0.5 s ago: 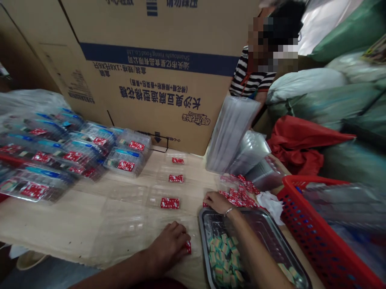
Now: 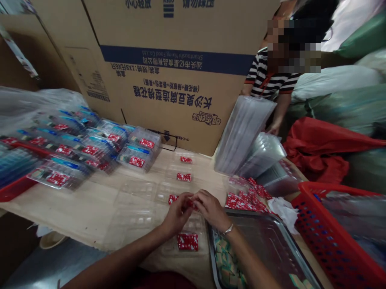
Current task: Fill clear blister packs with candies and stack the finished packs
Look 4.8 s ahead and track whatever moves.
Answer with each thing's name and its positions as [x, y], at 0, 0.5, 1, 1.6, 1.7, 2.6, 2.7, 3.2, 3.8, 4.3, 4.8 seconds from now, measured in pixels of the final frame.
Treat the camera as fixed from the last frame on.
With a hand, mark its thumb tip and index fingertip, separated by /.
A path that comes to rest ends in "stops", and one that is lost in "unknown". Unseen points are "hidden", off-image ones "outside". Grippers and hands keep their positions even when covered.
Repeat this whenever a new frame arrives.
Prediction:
red patterned sachet: [190, 203] [145, 197] [147, 199] [149, 196] stops
red patterned sachet: hidden [218, 200] [143, 231] [150, 231] stops
small stack of green and tan candies: hidden hidden hidden hidden hidden [249, 240] [249, 242] [248, 247] [246, 232] [249, 235] [259, 237]
left hand: [194, 211]/[195, 200] [137, 194]/[139, 192] [142, 196]/[143, 195] [190, 217]/[190, 218] [217, 232]/[214, 238] [247, 241]/[248, 242] [248, 243]/[249, 244] [253, 245]/[249, 244] [237, 234]/[240, 239] [245, 233]/[249, 235] [258, 237]/[258, 235]
right hand: [199, 199]/[196, 202] [217, 198]/[220, 202] [147, 231]/[145, 236] [249, 243]/[244, 238] [245, 244]/[241, 241] [254, 247]/[250, 243] [252, 246]/[247, 241] [260, 251]/[254, 252] [295, 258]/[290, 258] [259, 240]/[257, 244] [268, 240]/[262, 240]

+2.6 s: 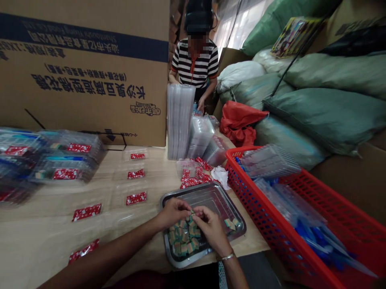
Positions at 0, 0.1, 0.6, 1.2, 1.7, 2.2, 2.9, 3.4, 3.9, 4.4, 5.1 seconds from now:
small stack of green and tan candies: [191, 212] [191, 214] [189, 218] [192, 206] [195, 208] [198, 206] [181, 205] [188, 207] [187, 211] [181, 215] [175, 213]
left hand: [190, 213]/[192, 214] [190, 215]/[192, 216] [192, 215]/[192, 215] [185, 211]/[188, 214] [192, 207]/[195, 208] [199, 206]/[200, 204] [179, 206]/[182, 201] [190, 208]/[187, 204] [187, 212]/[184, 206] [181, 216]/[179, 209] [175, 215]/[173, 210]
right hand: [194, 216]/[192, 214] [192, 216]/[189, 214] [196, 217]/[193, 220] [222, 210]/[221, 212] [199, 209]/[199, 212] [201, 206]/[201, 207] [189, 209]/[188, 209] [189, 204]/[188, 208] [237, 222]/[233, 219] [219, 221]/[220, 223] [178, 213]/[181, 216]

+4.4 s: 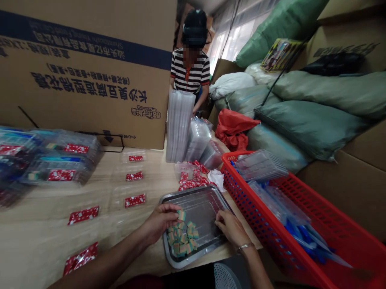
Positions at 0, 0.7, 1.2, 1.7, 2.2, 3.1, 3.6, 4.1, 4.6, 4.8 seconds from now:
small stack of green and tan candies: [181, 215] [176, 214] [159, 220] [121, 249] [119, 243] hidden hidden hidden hidden hidden
small stack of green and tan candies: hidden hidden hidden hidden hidden [179, 206] [176, 210] [177, 218] [180, 222] [178, 221]
left hand: [181, 216]/[179, 210] [176, 215]/[174, 211] [163, 227]/[159, 222] [107, 240]/[115, 241] [116, 253]/[118, 244] [172, 214]/[172, 215] [169, 212]/[175, 214] [172, 219]/[180, 218] [179, 222]/[183, 222] [182, 229]/[185, 228]
right hand: [216, 222]/[217, 223] [179, 213]/[181, 217] [161, 223]/[159, 223] [127, 245]/[121, 247] [124, 250]/[117, 248] [186, 204]/[186, 206] [185, 206]/[184, 205] [191, 227]/[188, 226] [185, 225]/[183, 226] [182, 222]/[178, 225]

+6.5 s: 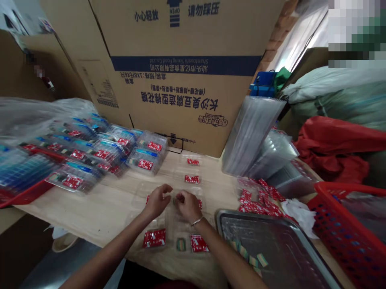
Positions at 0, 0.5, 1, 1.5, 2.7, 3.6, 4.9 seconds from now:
small stack of green and tan candies: hidden hidden hidden [249, 233] [260, 235] [266, 241] [263, 235]
left hand: [167, 198]/[171, 192] [175, 198]/[175, 206] [179, 197]/[180, 200] [242, 232]/[246, 236] [260, 231]/[254, 229] [268, 244]/[265, 239] [267, 239]/[260, 229]
right hand: [177, 199]/[175, 198] [193, 203]/[190, 197] [270, 245]/[263, 245] [254, 231]/[249, 230] [270, 239]/[267, 241] [274, 243]/[263, 241] [267, 244]/[264, 243]

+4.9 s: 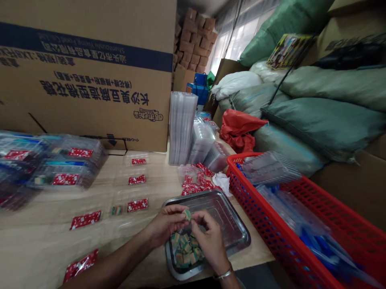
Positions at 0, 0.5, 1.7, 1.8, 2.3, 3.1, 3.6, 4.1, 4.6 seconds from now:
small stack of green and tan candies: [188, 214] [185, 220] [115, 209] [115, 193] [121, 184] stops
small stack of green and tan candies: hidden hidden hidden hidden hidden hidden [207, 212] [189, 216] [189, 217]
left hand: [188, 217]/[188, 210] [190, 224]/[189, 218] [111, 213]/[115, 201] [106, 201]/[110, 189] [114, 184]/[118, 185] [144, 187]/[146, 190] [188, 221]/[191, 222] [193, 217]/[190, 215] [191, 215]/[190, 213]
right hand: [192, 220]/[190, 221] [188, 220]/[187, 221] [116, 209]/[112, 208] [115, 193]/[115, 194] [122, 183]/[119, 184] [201, 214]/[195, 212] [207, 209]/[206, 209] [191, 218]/[190, 217] [192, 216]/[192, 214]

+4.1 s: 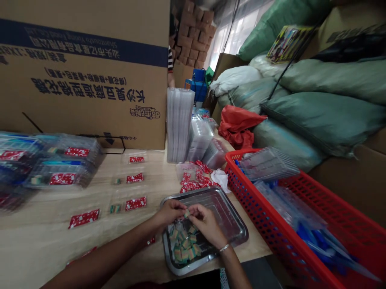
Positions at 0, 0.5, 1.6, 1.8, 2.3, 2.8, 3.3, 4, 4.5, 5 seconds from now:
small stack of green and tan candies: [187, 213] [187, 214] [185, 214] [186, 217] [184, 217] [176, 209] [152, 205] [123, 164] stops
left hand: [191, 214]/[188, 212] [189, 212]/[188, 210] [187, 215]/[185, 212] [189, 218]/[187, 218] [185, 217]/[185, 214] [176, 211]/[177, 207] [153, 209]/[152, 200] [66, 209]/[67, 200] [59, 217]/[60, 209] [83, 215]/[85, 208]
right hand: [189, 215]/[187, 214] [190, 213]/[189, 211] [197, 219]/[198, 222] [190, 220]/[186, 222] [191, 222]/[189, 223] [178, 208]/[179, 213] [151, 208]/[152, 205] [120, 161]/[123, 162] [122, 162]/[126, 162] [145, 172]/[142, 173]

